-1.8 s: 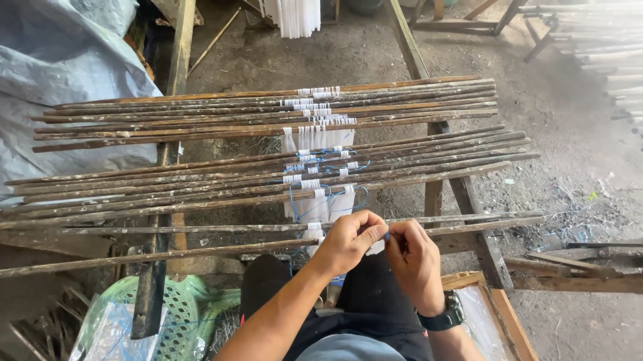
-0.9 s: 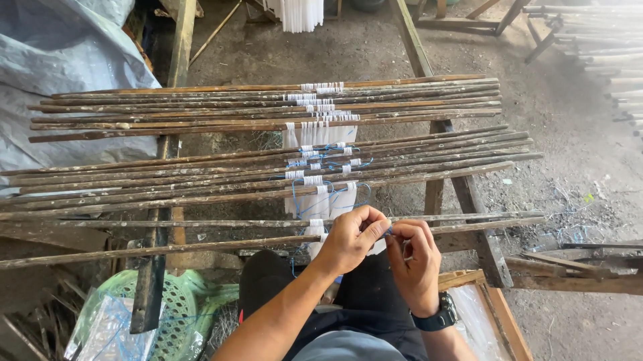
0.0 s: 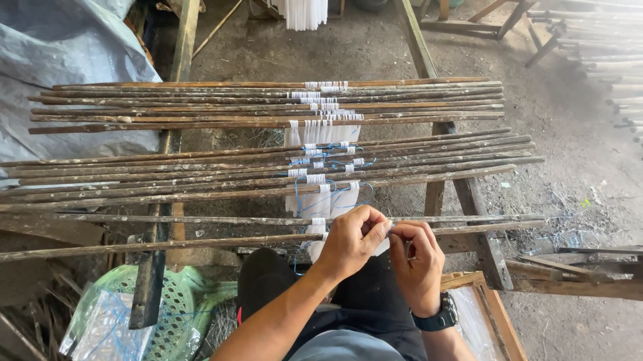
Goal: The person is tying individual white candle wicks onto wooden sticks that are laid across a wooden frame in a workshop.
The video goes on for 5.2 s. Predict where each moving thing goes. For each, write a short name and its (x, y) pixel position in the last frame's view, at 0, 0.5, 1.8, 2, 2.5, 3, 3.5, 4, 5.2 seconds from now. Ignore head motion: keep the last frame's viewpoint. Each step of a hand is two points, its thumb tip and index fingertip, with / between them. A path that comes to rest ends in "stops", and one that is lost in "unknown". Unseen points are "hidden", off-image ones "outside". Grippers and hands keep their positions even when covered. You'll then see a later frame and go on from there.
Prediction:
short blue string: (390, 230) (391, 231) (410, 234) (393, 239) (366, 212) (374, 220) (370, 206) (386, 194) hidden
left hand: (388, 223)/(381, 231) (390, 226)/(386, 231) (397, 231)/(394, 229) (393, 224)/(392, 225) (374, 208)/(373, 212) (376, 208)/(374, 213) (376, 207)/(372, 212) (377, 224)/(377, 212) (317, 185)/(313, 185)
right hand: (395, 233)/(391, 235) (399, 233)/(395, 236) (422, 235)/(412, 233) (391, 232)/(388, 231) (378, 221)/(380, 220) (370, 228)/(375, 225) (377, 216)/(379, 217) (385, 211)/(385, 214) (404, 196)/(401, 185)

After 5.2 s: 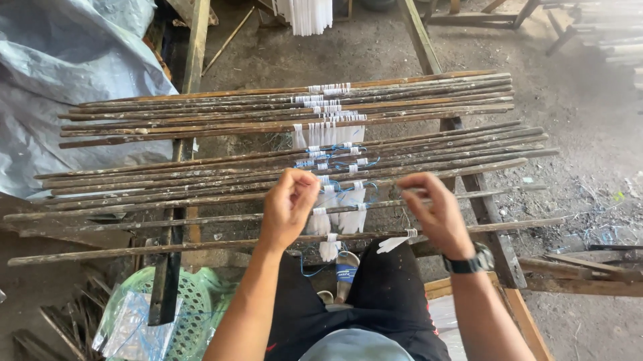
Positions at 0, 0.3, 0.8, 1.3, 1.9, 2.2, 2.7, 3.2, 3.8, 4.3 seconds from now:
long wooden stick with a few candles: (287, 240) (288, 236) (284, 230) (289, 232) (295, 243) (308, 248) (312, 251) (295, 254) (287, 252) (301, 244)
small bunch of white candles: (395, 242) (395, 242) (395, 242) (394, 241) (394, 263) (391, 265) (380, 259) (389, 272) (391, 266) (394, 250)
left hand: (316, 187)/(313, 187) (260, 208)/(260, 209) (261, 208)/(260, 208) (265, 210)/(262, 210) (264, 222)/(261, 221) (264, 240)/(265, 234) (268, 253)/(267, 249) (268, 257)/(267, 256) (267, 257)/(266, 257) (280, 170)/(275, 169)
right hand: (405, 195)/(402, 184) (438, 235)/(433, 226) (438, 230)/(436, 224) (399, 233)/(400, 226) (392, 244)/(384, 250) (386, 256)/(376, 258) (353, 281)/(349, 272) (383, 279)/(381, 258) (399, 251)/(397, 247) (404, 250)/(403, 250)

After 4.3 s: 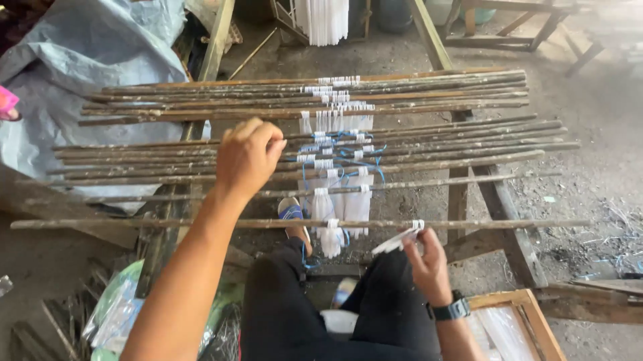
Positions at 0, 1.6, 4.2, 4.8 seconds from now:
long wooden stick with a few candles: (299, 223) (309, 192) (296, 189) (296, 189)
long wooden stick with many candles: hidden outside (269, 283) (275, 223)
small bunch of white candles: (399, 239) (390, 221) stops
small bunch of white candles: hidden (263, 149) (342, 243) (337, 239)
small bunch of white candles: hidden (226, 144) (325, 238) (325, 238)
left hand: (281, 143)/(277, 142) outside (131, 328)/(147, 324) (240, 212)/(240, 215)
right hand: (409, 238)/(409, 240) (377, 195)/(394, 180) (368, 259)/(364, 251) (330, 240)/(339, 231)

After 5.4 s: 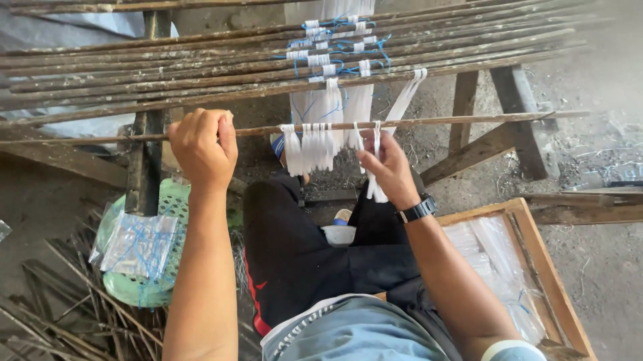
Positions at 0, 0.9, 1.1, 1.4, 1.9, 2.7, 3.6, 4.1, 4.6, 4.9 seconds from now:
small bunch of white candles: (377, 165) (352, 157) (360, 160) (373, 170) (374, 171) (398, 140) stops
small bunch of white candles: (327, 145) (327, 145) (327, 145) (327, 145) (327, 145) (327, 145) (336, 154) (350, 159) (348, 162) (347, 164)
right hand: (358, 150)/(365, 142) (333, 142)/(340, 143) (369, 135)/(369, 137) (363, 167)/(362, 154) (375, 167)/(367, 150) (371, 166)/(371, 155) (337, 146)/(338, 147) (345, 143)/(345, 141) (344, 149)/(341, 140) (352, 149)/(340, 138)

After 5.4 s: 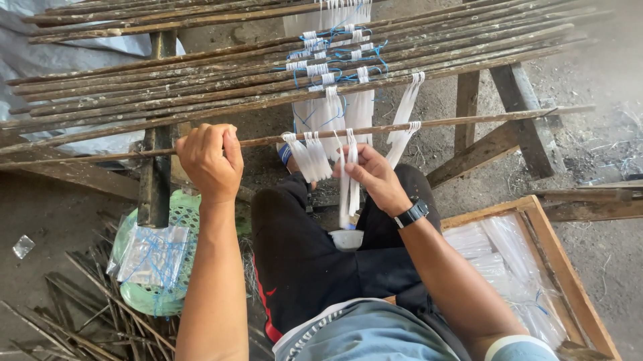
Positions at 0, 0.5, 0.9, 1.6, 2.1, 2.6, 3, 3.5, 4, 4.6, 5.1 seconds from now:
long wooden stick with a few candles: (287, 98) (287, 98) (287, 98) (287, 98) (360, 67) (371, 60) (360, 51) (354, 50) (286, 101) (308, 97) (308, 97)
long wooden stick with many candles: (269, 140) (267, 142) (265, 140) (257, 148) (257, 148) (257, 148) (257, 148) (257, 148) (257, 148) (290, 123) (295, 142)
small bunch of white candles: (405, 105) (405, 105) (405, 105) (405, 105) (405, 105) (415, 116) (458, 86) (573, 144) outside (554, 200) (582, 187)
small bunch of white candles: (351, 175) (386, 173) (378, 143) stops
left hand: (229, 130)/(232, 135) (226, 133)/(228, 138) (232, 130)/(233, 136) (356, 93)/(355, 78) (373, 73)/(360, 69) (373, 69)/(361, 66) (367, 59)/(348, 53) (355, 62)/(342, 54) (377, 102)/(359, 85) (380, 104)/(369, 102) (381, 140)/(375, 132)
right hand: (347, 165)/(342, 150) (388, 155)/(380, 150) (449, 165)/(451, 151) (431, 104)/(429, 105) (422, 88)/(441, 72) (437, 69)/(446, 77) (518, 21)/(509, 34) unknown

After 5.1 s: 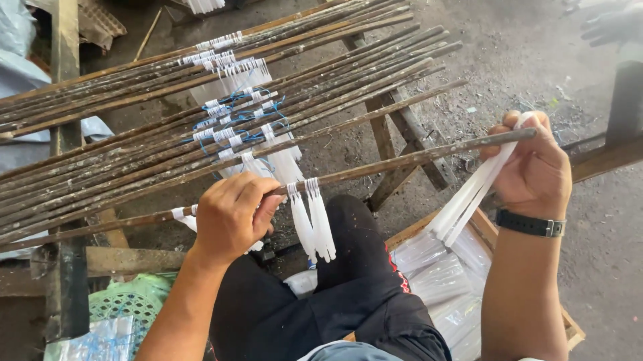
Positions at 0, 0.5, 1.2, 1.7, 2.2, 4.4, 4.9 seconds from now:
long wooden stick with many candles: (216, 206) (218, 203) (220, 201) (228, 195) (222, 199) (210, 187) (210, 187)
small bunch of white candles: (476, 189) (489, 183) (449, 169) (351, 185) (305, 197) hidden hidden
small bunch of white candles: (320, 221) (320, 221) (320, 221) (320, 221) (294, 199) hidden hidden
small bunch of white candles: (302, 223) (302, 223) (302, 223) (302, 223) (287, 200) hidden hidden
left hand: (280, 195)/(274, 188) (283, 190)/(277, 181) (283, 187)/(277, 179) (285, 175)/(282, 167) (281, 177)/(274, 173) (130, 360)/outside outside
right hand: (524, 122)/(531, 131) (535, 121)/(541, 130) (517, 121)/(502, 110) (364, 143)/(344, 133) (298, 183)/(298, 183) unknown

